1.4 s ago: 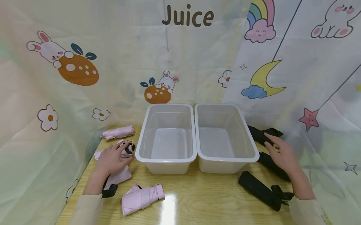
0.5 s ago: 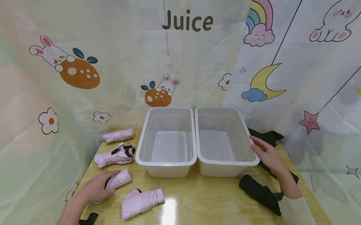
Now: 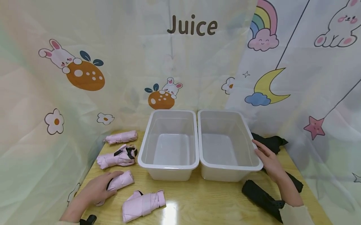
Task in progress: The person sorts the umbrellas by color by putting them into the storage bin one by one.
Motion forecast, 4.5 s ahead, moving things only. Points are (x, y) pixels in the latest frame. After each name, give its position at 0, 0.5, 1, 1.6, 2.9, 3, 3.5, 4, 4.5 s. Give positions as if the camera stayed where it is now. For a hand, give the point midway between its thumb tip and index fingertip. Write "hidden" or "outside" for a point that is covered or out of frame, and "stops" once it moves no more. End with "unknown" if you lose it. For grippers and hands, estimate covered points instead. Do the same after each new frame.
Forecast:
pink folded umbrella: (116, 184) (111, 175) (114, 151) (144, 122) (178, 126) (178, 127) (179, 133) (179, 136) (175, 137)
left hand: (120, 184) (115, 174) (116, 151) (149, 123) (182, 127) (181, 129) (181, 135) (180, 138) (180, 132)

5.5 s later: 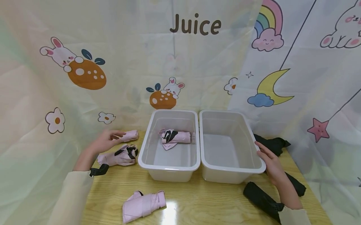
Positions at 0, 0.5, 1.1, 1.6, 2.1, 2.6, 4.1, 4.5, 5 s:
pink folded umbrella with black lining: (117, 157) (119, 157) (120, 156) (120, 143) (132, 121) (168, 115) (180, 128) (180, 128) (178, 132)
left hand: (125, 137) (121, 154) (122, 155) (120, 144) (133, 122) (170, 115) (182, 130) (179, 125) (179, 131)

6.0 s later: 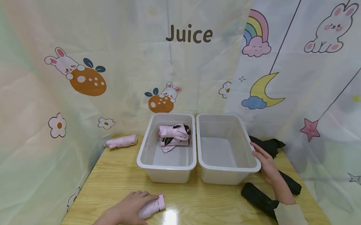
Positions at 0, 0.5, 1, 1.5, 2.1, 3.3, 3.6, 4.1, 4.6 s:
pink folded umbrella: (146, 209) (143, 205) (142, 193) (153, 151) (172, 136) (176, 149) stops
left hand: (156, 212) (150, 208) (150, 198) (161, 155) (177, 138) (180, 151) (181, 152) (176, 134) (143, 117)

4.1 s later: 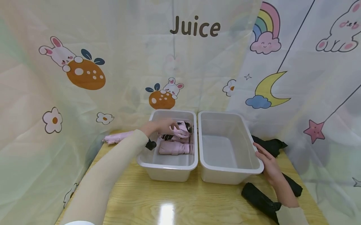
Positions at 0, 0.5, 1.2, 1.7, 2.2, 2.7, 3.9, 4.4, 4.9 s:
pink folded umbrella: (118, 137) (118, 137) (124, 136) (123, 141) (123, 145) (121, 133) (173, 126) (175, 133) (175, 141)
left hand: (177, 132) (143, 113) (126, 136) (127, 140) (127, 144) (125, 132) (177, 127) (179, 133) (179, 141)

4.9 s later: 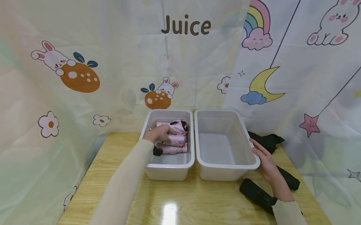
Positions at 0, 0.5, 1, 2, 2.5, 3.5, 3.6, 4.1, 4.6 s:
black folded umbrella: (289, 178) (289, 178) (289, 178) (289, 178) (276, 173) (284, 155) (283, 148) (252, 123) (222, 123)
left hand: (176, 140) (175, 137) (165, 125) (144, 137) (144, 140) stops
right hand: (254, 144) (255, 144) (254, 144) (273, 164) (270, 171) (280, 153) (280, 146) (248, 122) (220, 122)

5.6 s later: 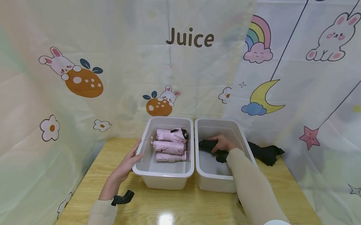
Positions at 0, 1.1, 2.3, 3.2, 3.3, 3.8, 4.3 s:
black folded umbrella: (262, 212) (262, 212) (262, 212) (264, 206) (270, 200) (281, 161) (235, 127)
right hand: (212, 146) (223, 128) (266, 208) (263, 207) (268, 202) (278, 162) (234, 128)

